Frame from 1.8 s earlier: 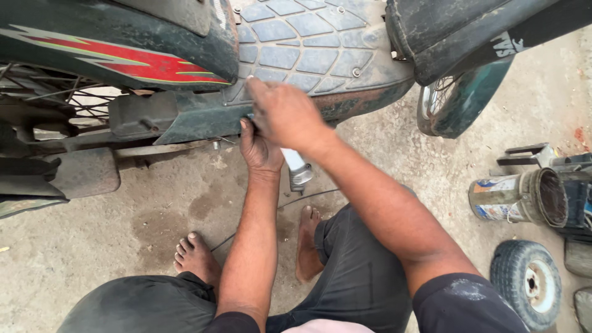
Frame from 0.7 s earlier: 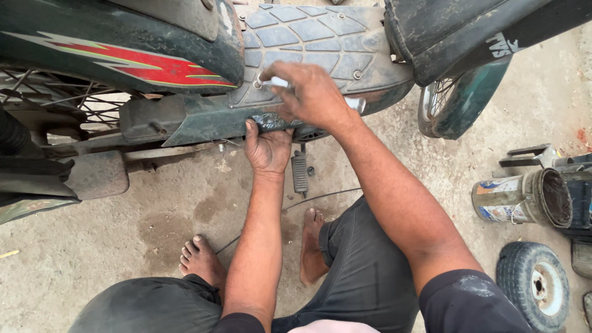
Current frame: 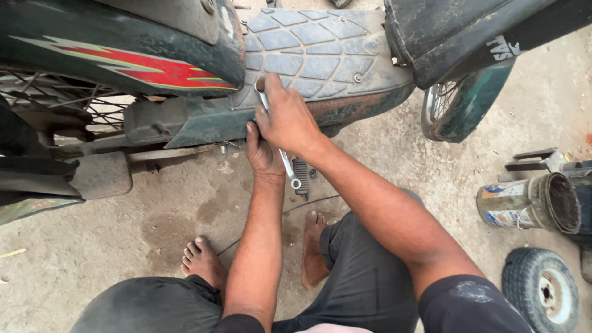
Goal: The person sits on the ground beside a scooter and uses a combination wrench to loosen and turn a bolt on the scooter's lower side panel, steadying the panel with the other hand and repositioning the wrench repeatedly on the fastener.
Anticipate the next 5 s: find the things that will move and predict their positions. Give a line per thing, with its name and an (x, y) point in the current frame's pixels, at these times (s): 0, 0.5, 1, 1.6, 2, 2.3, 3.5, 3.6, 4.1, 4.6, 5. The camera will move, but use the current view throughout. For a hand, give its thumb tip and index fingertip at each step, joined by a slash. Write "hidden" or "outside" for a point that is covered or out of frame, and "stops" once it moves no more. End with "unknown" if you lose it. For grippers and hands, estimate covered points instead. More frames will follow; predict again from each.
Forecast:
silver ring wrench: (278, 136) (310, 76) (268, 139) (280, 133) (307, 78) (299, 113) (308, 77) (312, 84) (306, 70) (276, 136) (309, 101)
left hand: (246, 124)/(265, 110) (247, 123)/(260, 101) (246, 127)/(261, 108) (245, 127)/(261, 108) (245, 124)/(258, 100) stops
right hand: (259, 106)/(262, 84) (282, 87)/(260, 79) (257, 111)/(257, 87) (264, 111)/(263, 91) (277, 86)/(258, 76) (272, 104)/(259, 84) (277, 83)/(260, 72) (281, 88)/(265, 74) (274, 88)/(257, 78) (260, 112)/(253, 78) (276, 98)/(261, 82)

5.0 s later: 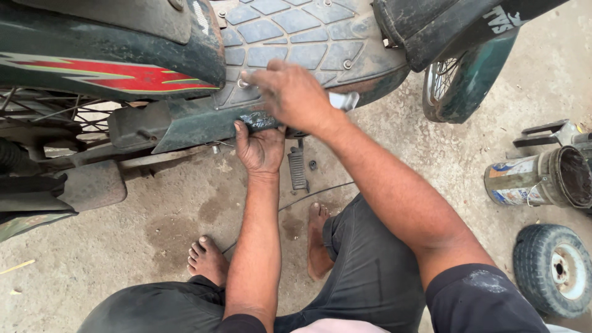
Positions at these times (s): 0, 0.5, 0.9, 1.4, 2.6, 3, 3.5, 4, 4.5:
silver ring wrench: (299, 93) (294, 68) (278, 122) (291, 102) (296, 84) (267, 133) (273, 129) (295, 73) (278, 117)
right hand: (264, 92)/(247, 77) (267, 76)/(244, 66) (265, 101)/(249, 72) (261, 111)/(241, 78) (259, 83)/(240, 68) (243, 103)/(247, 90) (251, 103)/(252, 88) (263, 82)/(251, 74) (250, 101)/(242, 86)

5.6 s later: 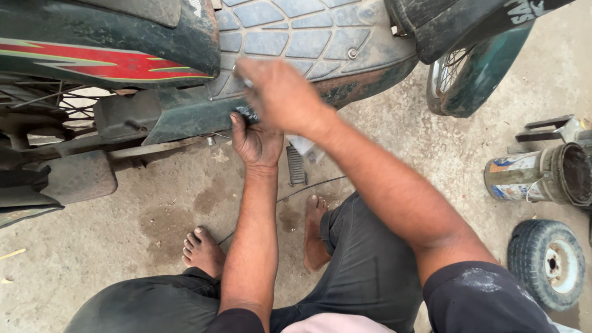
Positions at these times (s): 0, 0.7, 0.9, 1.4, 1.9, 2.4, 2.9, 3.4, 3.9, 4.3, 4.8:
silver ring wrench: (276, 112) (293, 79) (297, 61) (251, 131) (272, 121) (266, 126) (300, 89) (260, 128) (288, 98) (295, 48) (259, 129)
right hand: (242, 89)/(238, 75) (256, 80)/(242, 73) (259, 71)/(246, 62) (236, 100)/(239, 76) (247, 96)/(242, 68) (252, 103)/(247, 77) (269, 90)/(252, 70) (247, 102)/(245, 77) (252, 94)/(241, 73) (263, 72)/(242, 61) (238, 104)/(239, 68)

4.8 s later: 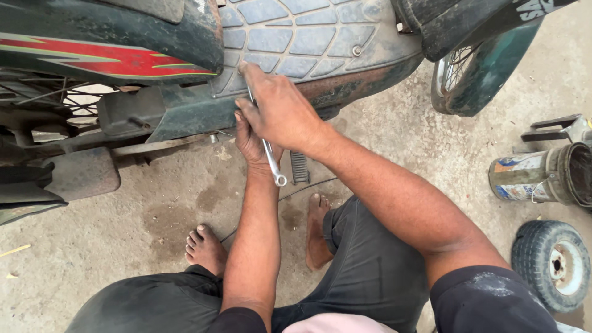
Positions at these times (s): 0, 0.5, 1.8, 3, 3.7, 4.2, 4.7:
silver ring wrench: (262, 127) (299, 77) (274, 77) (292, 78) (263, 123) (291, 92) (283, 111)
right hand: (241, 101)/(243, 66) (270, 75)/(252, 49) (238, 68)/(253, 60) (263, 66)/(249, 47) (246, 86)/(248, 67) (262, 77)/(252, 61) (261, 72)/(263, 59)

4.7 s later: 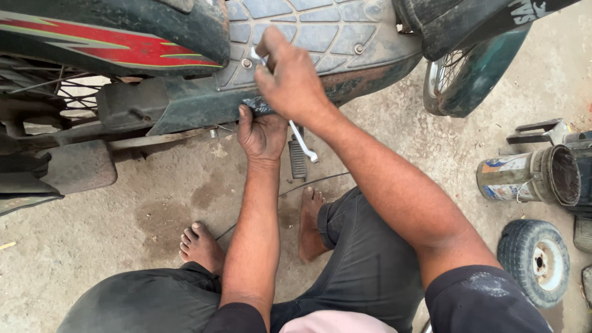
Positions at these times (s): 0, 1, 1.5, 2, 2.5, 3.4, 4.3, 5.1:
silver ring wrench: (284, 106) (274, 117) (303, 78) (299, 75) (270, 126) (305, 51) (304, 62) (303, 48)
right hand: (263, 68)/(266, 55) (256, 86)/(258, 72) (265, 73)/(254, 62) (268, 74)/(258, 63) (247, 95)/(251, 81) (265, 64)/(256, 57) (271, 67)/(252, 56) (269, 63)/(248, 51)

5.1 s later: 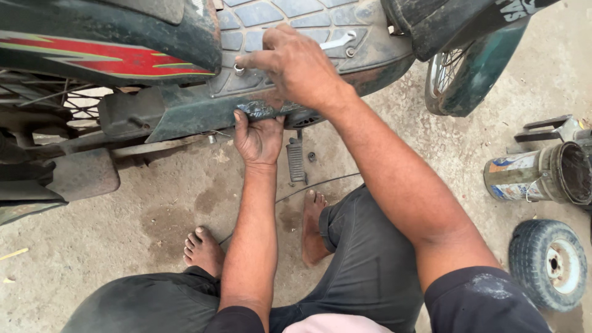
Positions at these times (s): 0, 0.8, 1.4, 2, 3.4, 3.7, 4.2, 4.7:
silver ring wrench: (295, 53) (298, 74) (298, 71) (294, 89) (298, 70) (286, 91) (266, 118) (257, 109)
left hand: (235, 112)/(249, 88) (238, 112)/(251, 88) (237, 113)/(251, 90) (238, 113)/(250, 91) (238, 115)/(252, 90) (239, 115)/(254, 95) (241, 113)/(258, 106) (236, 123)/(243, 136)
right hand: (263, 69)/(241, 58) (262, 76)/(245, 62) (248, 76)/(238, 66) (247, 81)/(238, 62) (264, 73)/(264, 60) (257, 80)/(256, 68) (252, 94)/(255, 73) (247, 104)/(247, 76)

